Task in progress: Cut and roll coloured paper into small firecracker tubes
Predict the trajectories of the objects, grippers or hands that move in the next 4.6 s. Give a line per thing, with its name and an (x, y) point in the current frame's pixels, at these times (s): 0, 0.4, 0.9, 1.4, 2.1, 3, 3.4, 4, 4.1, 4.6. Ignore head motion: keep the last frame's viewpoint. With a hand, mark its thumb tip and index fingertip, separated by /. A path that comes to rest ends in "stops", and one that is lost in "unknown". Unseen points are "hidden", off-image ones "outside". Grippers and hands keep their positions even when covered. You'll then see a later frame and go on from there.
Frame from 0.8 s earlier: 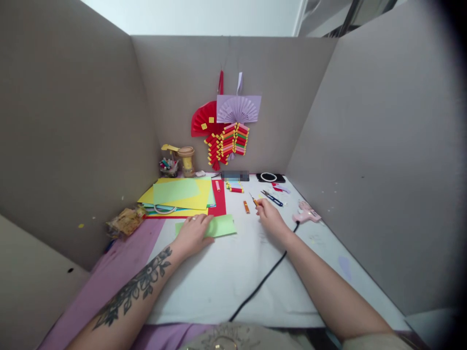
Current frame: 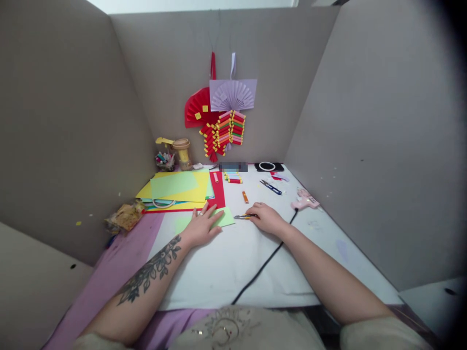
yellow utility knife: (248, 217) (248, 221) (248, 222) (247, 222) (248, 223) (246, 227) (244, 228) (242, 229) stops
left hand: (221, 228)/(223, 212) (221, 225)/(227, 216) (222, 227)/(230, 220) unknown
right hand: (252, 217)/(245, 215) (248, 220)/(241, 219) (246, 221)/(239, 221) (247, 221)/(239, 220) (247, 224)/(240, 223) (248, 227)/(240, 226) (248, 228)/(240, 227) (245, 230)/(237, 229) stops

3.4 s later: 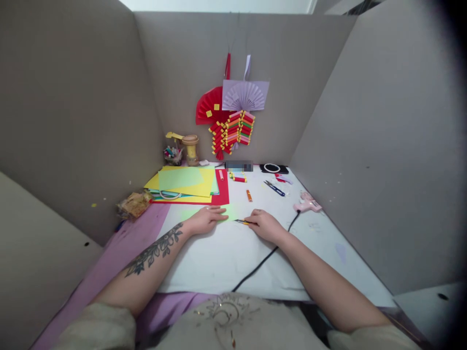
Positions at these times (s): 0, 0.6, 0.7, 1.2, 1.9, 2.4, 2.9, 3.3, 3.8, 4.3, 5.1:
yellow utility knife: (247, 223) (245, 224) (245, 224) (243, 224) (244, 222) (243, 223) (239, 225) (240, 224) (239, 226) (238, 227) (229, 230)
right hand: (250, 224)/(242, 223) (247, 225)/(239, 224) (248, 226)/(239, 224) (245, 226)/(237, 225) (246, 223)/(238, 222) (246, 223)/(237, 221) (242, 225)/(233, 222) (242, 225)/(233, 222) (241, 225)/(232, 223) (239, 227)/(231, 225) (232, 230)/(224, 228)

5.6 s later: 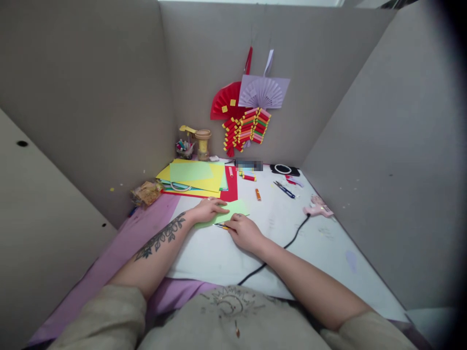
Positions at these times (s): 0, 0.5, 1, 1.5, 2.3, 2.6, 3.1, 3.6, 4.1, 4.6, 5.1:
light green paper: (224, 213) (223, 213) (222, 214) (221, 210) (226, 205) (226, 207) (231, 219) (237, 223) (236, 214) (237, 194) (226, 193)
light green paper strip: hidden hidden hidden hidden hidden hidden (209, 217) (213, 214) (198, 181) stops
yellow utility knife: (227, 227) (209, 232) (207, 233) (281, 190) (285, 200) stops
left hand: (218, 211)/(229, 213) (218, 213)/(227, 213) (218, 214)/(227, 213) (214, 212)/(216, 203) (214, 203)/(210, 207) (216, 206)/(208, 210) (213, 207)/(211, 205) (210, 209)/(209, 209) (197, 183)/(196, 183) (233, 188)/(240, 193) (228, 193)/(228, 185)
right hand: (230, 228)/(223, 227) (212, 232)/(208, 233) (212, 234)/(207, 234) (280, 192)/(279, 185) (247, 200)/(244, 199) (249, 199)/(247, 200) (256, 206)/(256, 206) (259, 206)/(257, 205) (258, 201)/(258, 201) (254, 209)/(248, 208) (243, 212)/(240, 214)

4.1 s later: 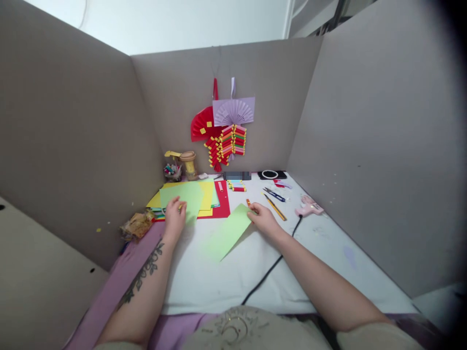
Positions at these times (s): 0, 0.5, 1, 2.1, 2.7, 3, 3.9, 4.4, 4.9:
light green paper: (231, 231) (227, 212) (217, 212) (232, 210) (233, 210) (232, 211) (233, 211) (236, 214) (237, 219)
left hand: (188, 207)/(188, 206) (223, 207)/(231, 209) (218, 212)/(219, 203) (230, 220)/(229, 217) (228, 218)/(228, 220) (227, 217)/(227, 222) (228, 217)/(226, 223) (229, 220)/(228, 224) (228, 221)/(228, 221)
right hand: (250, 214)/(250, 214) (245, 224)/(239, 224) (236, 229)/(233, 232) (241, 214)/(243, 214) (240, 215)/(246, 222) (240, 215)/(246, 222) (241, 215)/(245, 222) (240, 216)/(245, 219) (241, 219)/(242, 218)

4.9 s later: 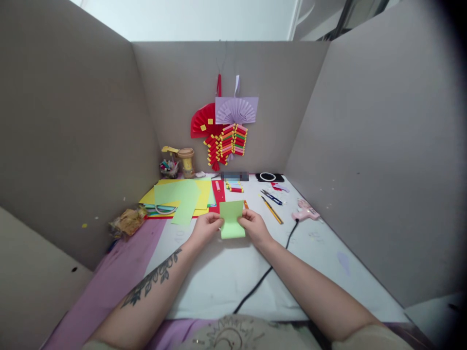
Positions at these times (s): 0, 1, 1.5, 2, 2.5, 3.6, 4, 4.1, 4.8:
light green paper: (233, 220) (231, 215) (231, 216) (233, 220) (234, 219) (234, 223) (235, 223) (235, 223) (223, 226)
left hand: (224, 222)/(223, 222) (224, 221)/(225, 220) (225, 221)/(225, 221) (225, 222)/(225, 224) (225, 222)/(225, 225) (224, 221)/(226, 220) (224, 221)/(225, 218) (223, 221)/(224, 218) (225, 221)/(218, 205)
right hand: (237, 220)/(238, 218) (236, 217)/(242, 222) (236, 217)/(242, 222) (236, 219)/(240, 220) (238, 220)/(240, 219) (239, 221)/(238, 217) (240, 219)/(239, 215) (240, 219)/(240, 216) (231, 227)/(233, 229)

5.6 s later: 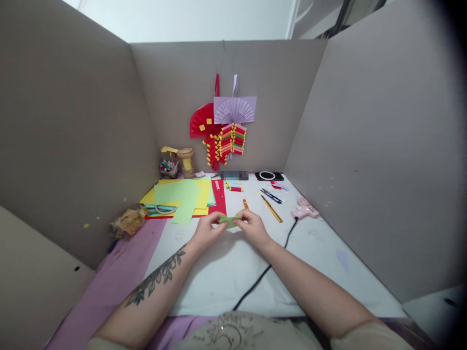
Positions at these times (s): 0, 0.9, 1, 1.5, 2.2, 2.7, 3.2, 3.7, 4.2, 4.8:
light green paper: (229, 222) (230, 225) (230, 226) (229, 225) (238, 216) (235, 219) (232, 213) (231, 211) (233, 216) (232, 216)
left hand: (227, 224)/(227, 221) (224, 221)/(224, 224) (224, 222)/(224, 225) (222, 218)/(223, 223) (222, 225)/(223, 230) (227, 224)/(228, 221) (224, 219)/(224, 222) (224, 219)/(222, 222) stops
right hand: (235, 220)/(236, 221) (237, 217)/(236, 218) (237, 217)/(236, 219) (235, 219)/(235, 218) (241, 211)/(243, 211) (238, 214)/(238, 214) (231, 221)/(232, 214) (237, 215)/(240, 214) (239, 213)/(243, 213) (238, 211)/(241, 214)

